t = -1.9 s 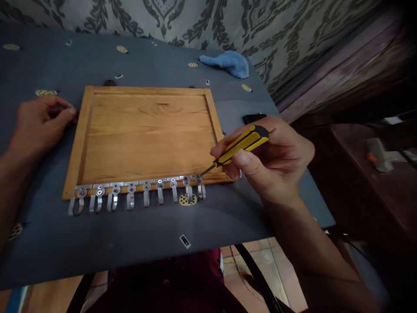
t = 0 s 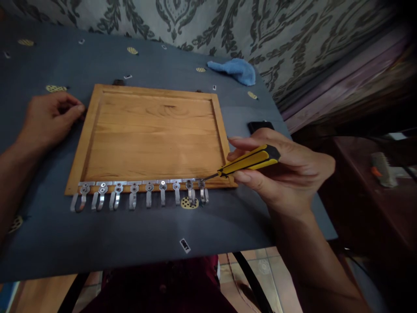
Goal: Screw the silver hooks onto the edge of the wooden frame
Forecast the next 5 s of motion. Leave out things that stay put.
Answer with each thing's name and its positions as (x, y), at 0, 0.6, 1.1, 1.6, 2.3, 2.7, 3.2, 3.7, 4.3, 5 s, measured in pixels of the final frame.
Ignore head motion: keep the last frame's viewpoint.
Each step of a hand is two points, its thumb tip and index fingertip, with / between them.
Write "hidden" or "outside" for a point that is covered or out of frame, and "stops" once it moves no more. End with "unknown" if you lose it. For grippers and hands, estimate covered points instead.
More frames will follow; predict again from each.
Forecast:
yellow and black screwdriver: (240, 164) (256, 160) (241, 163) (243, 163) (255, 160) (246, 162) (247, 169) (249, 173) (246, 174) (252, 171)
right hand: (227, 170)/(234, 137) (247, 161)/(255, 128) (229, 167)/(235, 136) (227, 169)/(229, 150) (240, 162)/(246, 152) (230, 165)/(235, 152) (227, 174)/(232, 155) (226, 179)/(232, 165) (222, 183)/(227, 169) (227, 181)/(241, 170)

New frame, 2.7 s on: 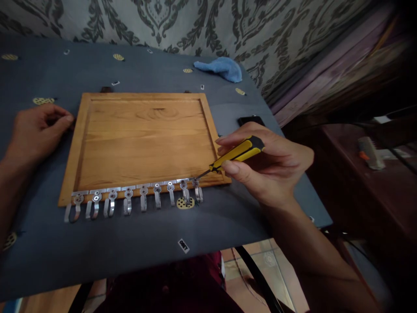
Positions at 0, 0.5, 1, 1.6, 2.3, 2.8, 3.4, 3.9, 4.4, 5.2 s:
yellow and black screwdriver: (229, 158) (230, 165) (231, 169) (228, 170) (234, 167) (232, 167) (224, 166) (231, 163) (228, 164) (239, 161)
right hand: (215, 163)/(217, 150) (213, 171)/(214, 153) (212, 177)/(214, 162) (208, 181)/(209, 167) (213, 178)/(223, 167) (212, 175)/(219, 169) (209, 175)/(216, 171) (225, 163)/(228, 160) (218, 165)/(222, 163) (235, 160)/(231, 151)

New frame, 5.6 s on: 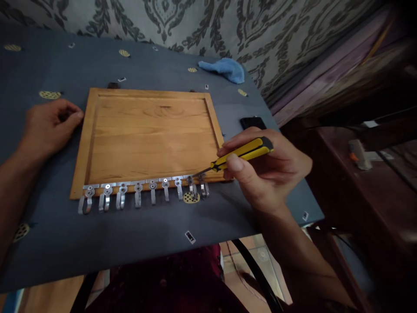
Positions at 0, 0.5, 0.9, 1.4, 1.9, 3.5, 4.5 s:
yellow and black screwdriver: (233, 158) (227, 161) (222, 167) (222, 163) (221, 163) (211, 169) (215, 167)
right hand: (224, 157)/(226, 150) (215, 161)/(218, 157) (209, 171)/(210, 163) (209, 166)/(214, 167) (211, 167)/(212, 166) (215, 145)/(226, 178) (224, 141)/(237, 180)

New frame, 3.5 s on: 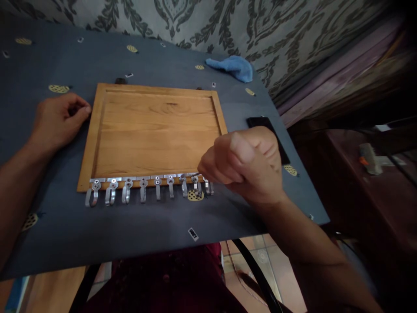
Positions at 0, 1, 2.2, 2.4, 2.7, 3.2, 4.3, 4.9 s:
yellow and black screwdriver: (222, 165) (227, 164) (248, 154) (252, 156) (232, 160) (221, 162) (205, 171) (216, 165)
right hand: (230, 140)/(236, 175) (239, 137)/(247, 178) unknown

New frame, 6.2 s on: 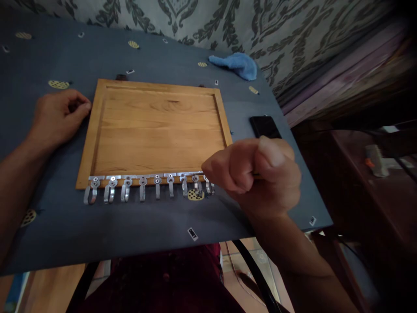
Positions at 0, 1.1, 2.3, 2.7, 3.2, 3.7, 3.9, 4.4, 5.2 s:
yellow and black screwdriver: (228, 174) (226, 168) (230, 168) (228, 171) (230, 170) (286, 156) (263, 146) (242, 147) (247, 131)

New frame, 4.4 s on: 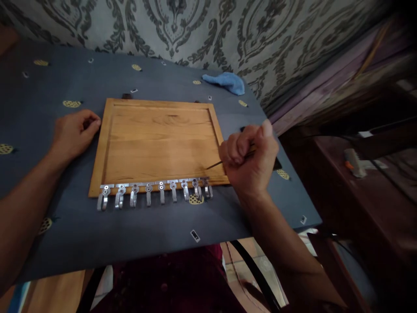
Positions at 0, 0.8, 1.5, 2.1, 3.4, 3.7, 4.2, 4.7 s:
yellow and black screwdriver: (233, 156) (238, 142) (241, 141) (229, 140) (185, 161) (181, 212) (183, 214) (180, 208)
left hand: (98, 122)/(99, 122) (100, 121)/(100, 124) (100, 122)/(103, 125) (100, 123)/(102, 126) (100, 123)/(102, 126) (91, 112)/(94, 117) (118, 127)/(116, 129) (154, 213)/(156, 175)
right hand: (266, 114)/(247, 157) (269, 103)/(253, 136) (257, 113)/(250, 136) (261, 109)/(233, 122) (190, 161)/(180, 157) (181, 220)/(168, 207) (182, 222)/(170, 213) (180, 217)/(169, 207)

